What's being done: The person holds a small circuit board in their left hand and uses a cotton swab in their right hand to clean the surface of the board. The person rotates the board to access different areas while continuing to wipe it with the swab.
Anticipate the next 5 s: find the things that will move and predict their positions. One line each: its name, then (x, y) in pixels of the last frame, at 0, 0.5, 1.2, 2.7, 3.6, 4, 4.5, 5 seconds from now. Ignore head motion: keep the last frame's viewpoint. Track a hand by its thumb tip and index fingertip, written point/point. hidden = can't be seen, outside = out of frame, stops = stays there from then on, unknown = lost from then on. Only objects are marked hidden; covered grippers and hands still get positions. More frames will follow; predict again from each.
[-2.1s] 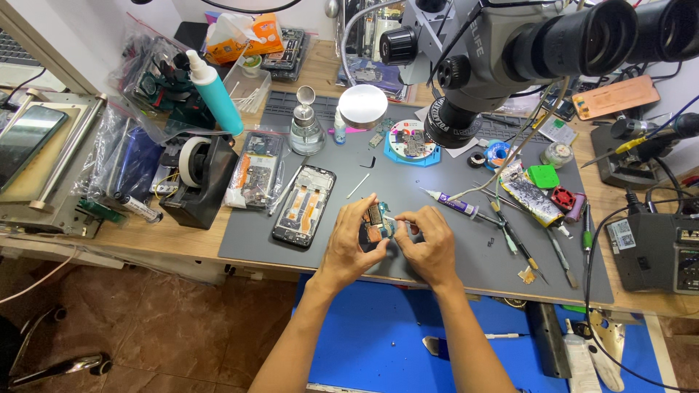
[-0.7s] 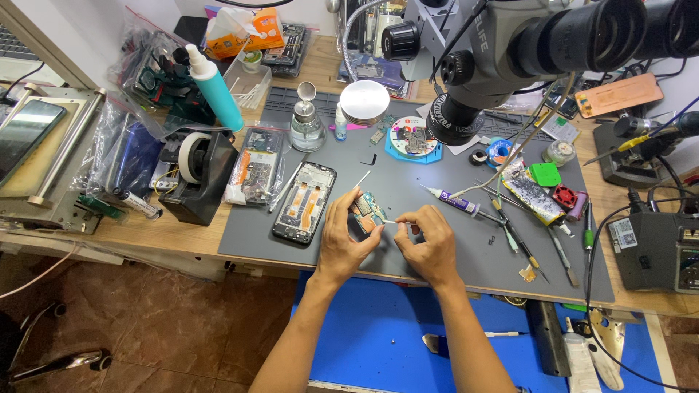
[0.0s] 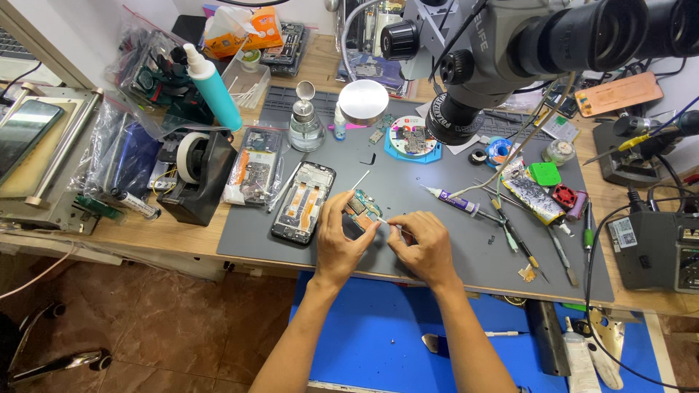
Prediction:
left hand: (377, 223)/(352, 191) (377, 223)/(355, 193) (380, 225)/(360, 194) (386, 230)/(367, 195) (380, 228)/(364, 195) (378, 225)/(360, 193) (378, 223)/(357, 193) (378, 222)/(353, 193)

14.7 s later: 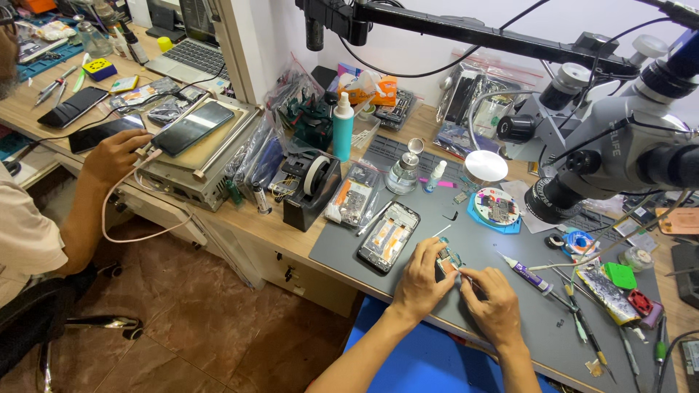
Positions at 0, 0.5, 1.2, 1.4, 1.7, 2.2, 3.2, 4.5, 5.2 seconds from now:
small phone circuit board: (448, 262) (452, 264) (449, 262) (449, 262) (450, 263) (449, 265) (453, 259) (464, 272) (464, 272)
white cotton swab: (459, 272) (459, 271) (460, 273) (460, 273) (460, 273) (460, 272) (474, 264) (478, 261) (479, 259)
left hand: (454, 273)/(443, 245) (452, 271)/(446, 246) (454, 273)/(445, 247) (454, 273)/(445, 247) (454, 274)/(446, 247) (454, 275)/(446, 247) (460, 275)/(448, 242) (466, 293)/(470, 252) (464, 293)/(468, 252)
right hand: (464, 279)/(460, 273) (465, 277)/(461, 274) (465, 281)/(461, 277) (464, 281)/(462, 277) (465, 280)/(461, 276) (465, 281)/(460, 276) (478, 272)/(476, 270) (483, 270)/(481, 266) (487, 269)/(485, 265)

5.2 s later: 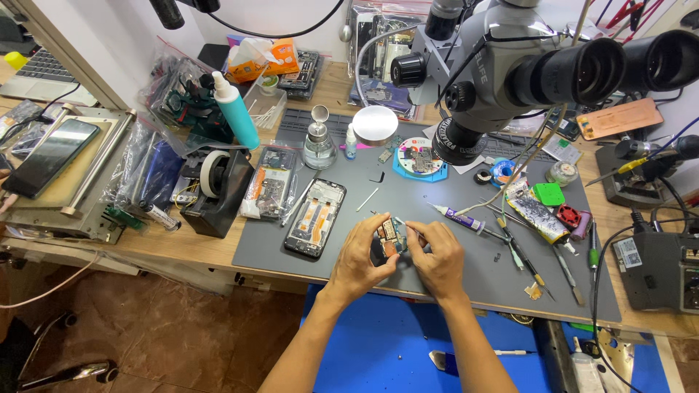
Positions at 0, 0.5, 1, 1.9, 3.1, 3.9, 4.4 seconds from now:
small phone circuit board: (390, 237) (392, 235) (390, 236) (388, 237) (378, 226) (390, 225) (392, 231)
left hand: (396, 257)/(389, 216) (396, 257)/(388, 215) (396, 257)/(384, 212) (396, 259)/(382, 212) (392, 243)/(365, 207) (390, 242)/(372, 214) (392, 246)/(379, 214)

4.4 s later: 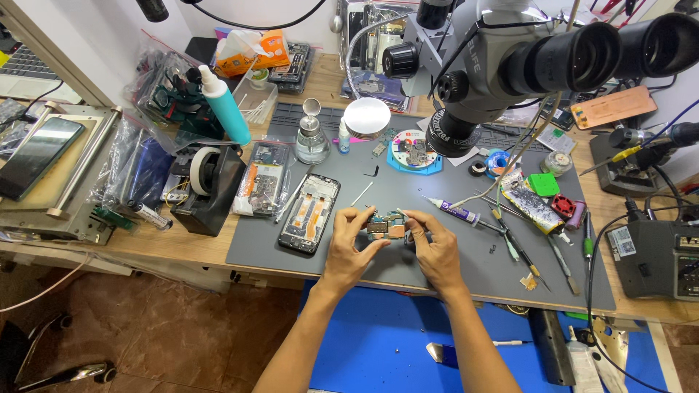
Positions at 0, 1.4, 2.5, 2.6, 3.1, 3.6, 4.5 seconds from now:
right hand: (411, 221)/(404, 214) (412, 222)/(412, 220) (407, 227)/(406, 224) (411, 225)/(410, 224) (413, 224)/(412, 223) stops

